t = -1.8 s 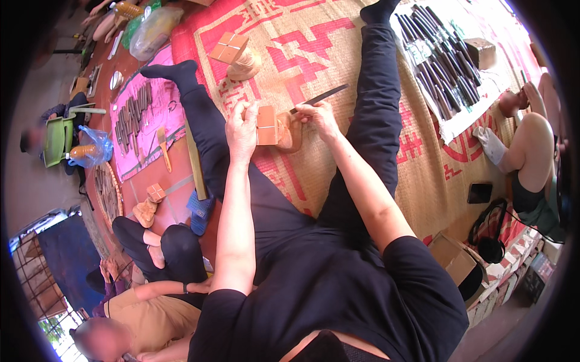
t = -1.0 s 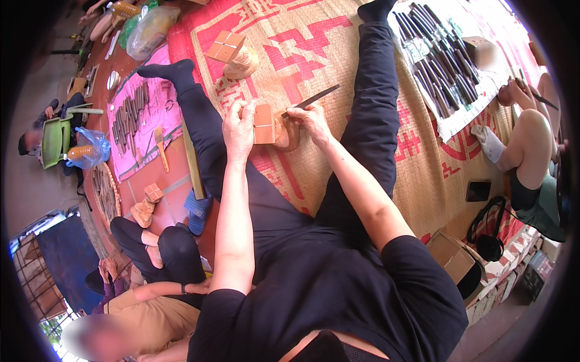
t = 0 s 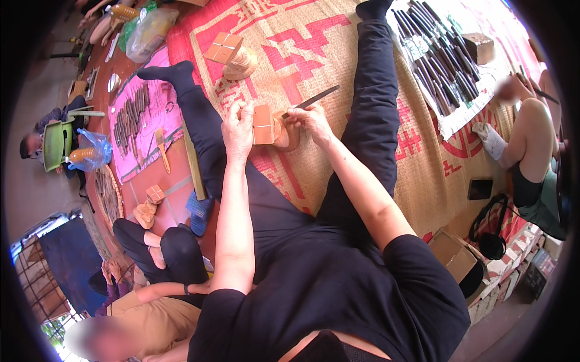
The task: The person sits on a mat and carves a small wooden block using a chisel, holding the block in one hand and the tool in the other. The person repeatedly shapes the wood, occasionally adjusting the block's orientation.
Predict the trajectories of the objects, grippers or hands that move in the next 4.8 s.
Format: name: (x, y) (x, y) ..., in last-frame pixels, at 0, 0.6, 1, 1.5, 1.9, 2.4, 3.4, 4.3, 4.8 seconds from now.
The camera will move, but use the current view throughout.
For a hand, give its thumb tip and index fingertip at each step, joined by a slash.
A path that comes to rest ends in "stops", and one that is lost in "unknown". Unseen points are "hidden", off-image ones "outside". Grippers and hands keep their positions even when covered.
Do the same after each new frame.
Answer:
right hand: (290, 110)/(289, 110) (299, 110)/(301, 113) (297, 111)/(298, 112) (296, 113)/(299, 114) (299, 109)/(301, 110) (297, 108)/(298, 110) (294, 102)/(295, 104) (289, 106)/(291, 108) (302, 97)/(303, 99)

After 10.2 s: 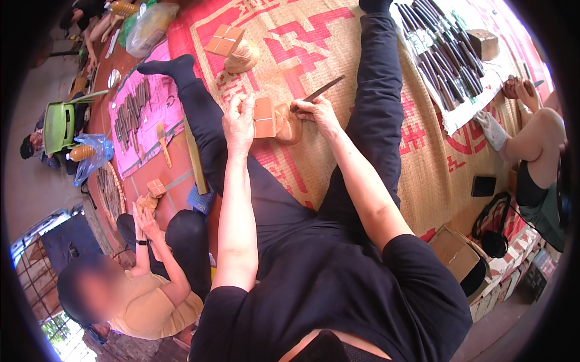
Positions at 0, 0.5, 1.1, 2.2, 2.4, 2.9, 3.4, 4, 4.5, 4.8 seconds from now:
dark flat metal chisel: (317, 93) (310, 92) (318, 89) (317, 92) (324, 91) (313, 91) (316, 88) (310, 88) (318, 79) (306, 81)
right hand: (296, 103)/(294, 101) (292, 107)/(290, 104) (298, 100)/(296, 99) (298, 98)/(299, 98) (303, 95)/(304, 96) (292, 99)/(293, 101) (296, 95)/(297, 97) (291, 97)/(292, 98) (297, 90)/(296, 90) (289, 95)/(289, 94)

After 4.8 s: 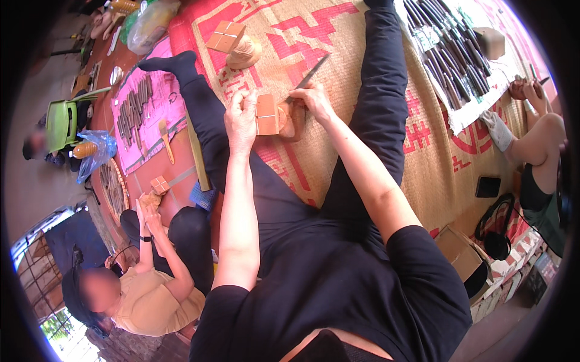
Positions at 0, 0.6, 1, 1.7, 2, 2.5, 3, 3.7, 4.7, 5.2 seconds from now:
dark flat metal chisel: (308, 77) (305, 75) (303, 74) (308, 72) (309, 74) (303, 81) (311, 78) (310, 78) (321, 88) (326, 85)
left hand: (252, 93)/(252, 99) (250, 94)/(252, 101) (250, 93)/(252, 101) (250, 94)/(252, 102) (251, 94)/(251, 102) (251, 92)/(252, 99) (252, 92)/(252, 102) (251, 92)/(251, 102) (253, 92)/(252, 101) (264, 88)/(260, 96)
right hand: (291, 91)/(291, 91) (289, 90)/(289, 88) (284, 90)/(286, 88) (291, 89)/(293, 88) (292, 91)/(295, 94) (287, 95)/(287, 93) (291, 94)/(290, 89) (291, 95)/(291, 89) (299, 98)/(299, 99) (302, 100)/(301, 94)

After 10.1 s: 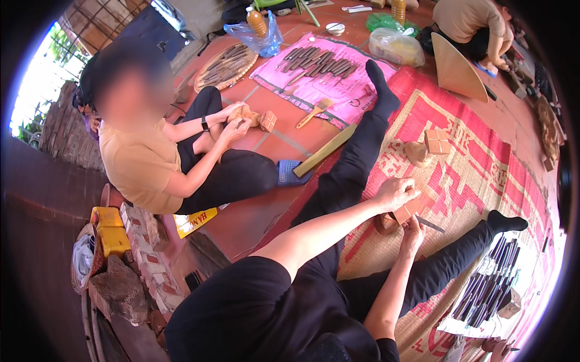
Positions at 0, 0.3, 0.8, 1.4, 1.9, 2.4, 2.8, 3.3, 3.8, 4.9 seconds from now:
carved wooden figurine with square block top: (399, 213) (398, 215) (398, 214) (397, 214) (401, 209) (398, 210) (412, 210) (400, 217) (403, 232) (404, 235)
dark flat metal chisel: (427, 223) (430, 227) (425, 222) (430, 224) (440, 235) (441, 242) (445, 250) (444, 250) (448, 260) (389, 241)
left hand: (419, 193)/(409, 192) (419, 193)/(409, 193) (419, 193)/(410, 193) (416, 192)/(408, 192) (413, 196)/(417, 176) (399, 203)/(406, 187) (403, 190)/(404, 178) (383, 206)/(384, 192) (380, 241)/(386, 224) (397, 227)/(399, 222)
right hand: (415, 216)/(415, 214) (417, 217)/(417, 214) (414, 215)/(413, 213) (414, 215)/(414, 211) (425, 226)/(425, 224) (428, 232)/(428, 231) (434, 235)/(435, 235) (434, 236)/(439, 236) (441, 249)/(444, 249) (380, 244)/(379, 243)

